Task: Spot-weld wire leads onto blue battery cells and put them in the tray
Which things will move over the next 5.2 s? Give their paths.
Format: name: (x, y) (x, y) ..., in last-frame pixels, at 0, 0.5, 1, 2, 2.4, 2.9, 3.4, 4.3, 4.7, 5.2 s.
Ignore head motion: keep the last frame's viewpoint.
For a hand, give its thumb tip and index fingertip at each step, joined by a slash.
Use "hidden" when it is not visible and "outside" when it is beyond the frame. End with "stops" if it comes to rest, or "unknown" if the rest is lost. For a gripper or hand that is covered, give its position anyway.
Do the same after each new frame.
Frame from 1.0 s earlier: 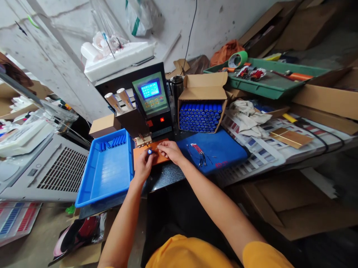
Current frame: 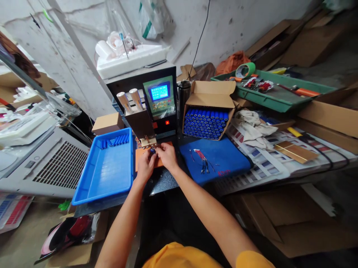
blue cylindrical battery cell: (152, 151) (151, 153) (151, 153) (163, 156) (186, 120) (187, 112) hidden hidden hidden hidden
red and black wire lead: hidden hidden hidden hidden hidden hidden hidden hidden (193, 152) (182, 160)
left hand: (155, 154)/(156, 153) (154, 154)/(155, 153) (154, 154)/(155, 151) (165, 158)/(163, 149) (186, 122)/(186, 115) (189, 115)/(191, 109) (189, 117)/(189, 107) (177, 177)/(179, 174) (175, 177)/(178, 173) (181, 169)/(181, 165)
right hand: (155, 146)/(155, 151) (153, 146)/(155, 151) (153, 146)/(154, 150) (220, 142)/(217, 147) (225, 147)/(220, 151) (226, 148)/(220, 151) (226, 148)/(220, 151) (191, 151)/(191, 151) (190, 146)/(191, 148) (183, 149)/(186, 152)

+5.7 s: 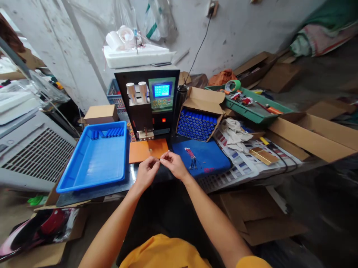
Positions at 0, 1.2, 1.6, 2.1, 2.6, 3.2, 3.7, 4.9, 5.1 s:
blue cylindrical battery cell: (93, 135) (102, 135) (101, 140) (117, 147) (146, 147) stops
red and black wire lead: (159, 160) (169, 152) (168, 151) (168, 149) (161, 145) (152, 141) (151, 141) (152, 149) (152, 150)
left hand: (161, 161)/(159, 166) (104, 131)/(97, 134) (103, 139)/(99, 140) (125, 148)/(124, 146) (153, 148)/(152, 147) (151, 148)/(152, 145) (151, 148)/(151, 145) (151, 148)/(151, 148) (151, 148)/(151, 149)
right hand: (161, 159)/(162, 159) (165, 151)/(165, 153) (165, 151)/(165, 153) (164, 149)/(164, 151) (161, 142)/(162, 144) (151, 140)/(151, 142) (151, 140)/(150, 142) (152, 149)/(154, 153) (150, 150)/(154, 154)

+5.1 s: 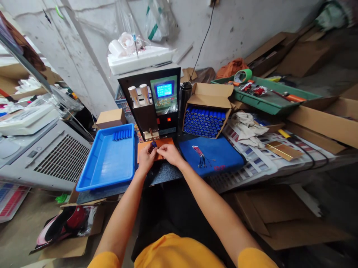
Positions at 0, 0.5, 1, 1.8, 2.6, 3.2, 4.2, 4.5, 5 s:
red and black wire lead: (158, 150) (160, 148) (162, 151) (162, 149) (164, 147) (157, 142) stops
left hand: (157, 148)/(157, 149) (157, 148)/(158, 149) (159, 156)/(160, 156) (157, 156)/(159, 147) (158, 149)/(158, 150) (157, 148)/(157, 145) stops
right hand: (156, 150)/(160, 154) (158, 144)/(162, 150) (160, 143)/(163, 149) (162, 146)/(163, 149) (163, 143)/(164, 147) (157, 140)/(159, 144) stops

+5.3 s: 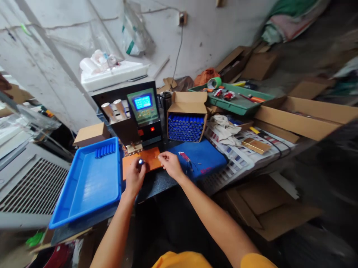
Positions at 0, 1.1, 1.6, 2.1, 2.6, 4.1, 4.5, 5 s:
blue cylindrical battery cell: (97, 153) (97, 153) (97, 153) (97, 153) (97, 153) (97, 153) (96, 152) (109, 162)
red and black wire lead: hidden hidden hidden (181, 154) (180, 156) (142, 159) (143, 159) (145, 157)
left hand: (145, 163)/(143, 158) (175, 127)/(176, 113) (172, 171)/(175, 164) (166, 183)/(169, 179) (162, 177)/(163, 173) (113, 155)/(114, 157) (98, 151)/(98, 151) (116, 162)/(115, 159)
right hand: (160, 155)/(160, 157) (209, 150)/(205, 151) (203, 149)/(200, 151) (184, 157)/(183, 159) (178, 150)/(181, 153) (141, 156)/(143, 159) (143, 157)/(144, 159) (144, 153)/(148, 157)

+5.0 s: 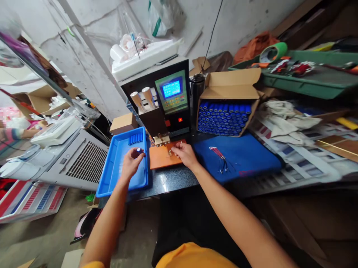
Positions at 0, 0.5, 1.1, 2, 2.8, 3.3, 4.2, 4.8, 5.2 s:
blue cylindrical battery cell: (137, 153) (164, 152) (164, 151) (164, 151) (165, 151) (168, 152) (167, 150) (166, 151) (166, 153)
red and black wire lead: (172, 152) (174, 150) (169, 146) (168, 145) (169, 147) (173, 148) (169, 157) (175, 151) (178, 149)
left hand: (144, 153)/(142, 150) (171, 153)/(169, 149) (170, 152)/(169, 148) (169, 152)/(168, 148) (170, 153)/(169, 148) (162, 153)/(162, 149) (169, 158)/(170, 161) (171, 160)/(174, 151) (170, 154)/(170, 151)
right hand: (171, 148)/(174, 152) (173, 147)/(175, 150) (168, 145)/(168, 147) (168, 145)/(169, 148) (168, 145)/(168, 148) (171, 146)/(176, 154) (169, 158)/(169, 158) (176, 148)/(177, 152) (176, 144)/(179, 150)

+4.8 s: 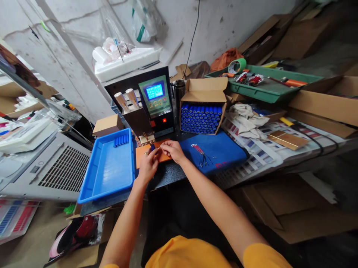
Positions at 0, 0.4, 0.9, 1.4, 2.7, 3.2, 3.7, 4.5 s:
blue cylindrical battery cell: (152, 150) (152, 151) (152, 149) (151, 149) (151, 150) (165, 149) (190, 110) hidden
red and black wire lead: (160, 149) (162, 147) (158, 145) (154, 144) (154, 146) hidden hidden hidden
left hand: (157, 157)/(159, 149) (156, 151)/(156, 149) (156, 151)/(155, 148) (154, 151)/(154, 146) (155, 150)/(155, 150) (165, 152)/(162, 143) (192, 113)/(191, 106) (189, 138)/(190, 125)
right hand: (161, 145)/(161, 149) (161, 142)/(163, 147) (159, 143)/(160, 148) (153, 143)/(155, 148) (154, 144)/(155, 149) (219, 137)/(217, 143) (226, 142)/(221, 145) (223, 144)/(219, 146)

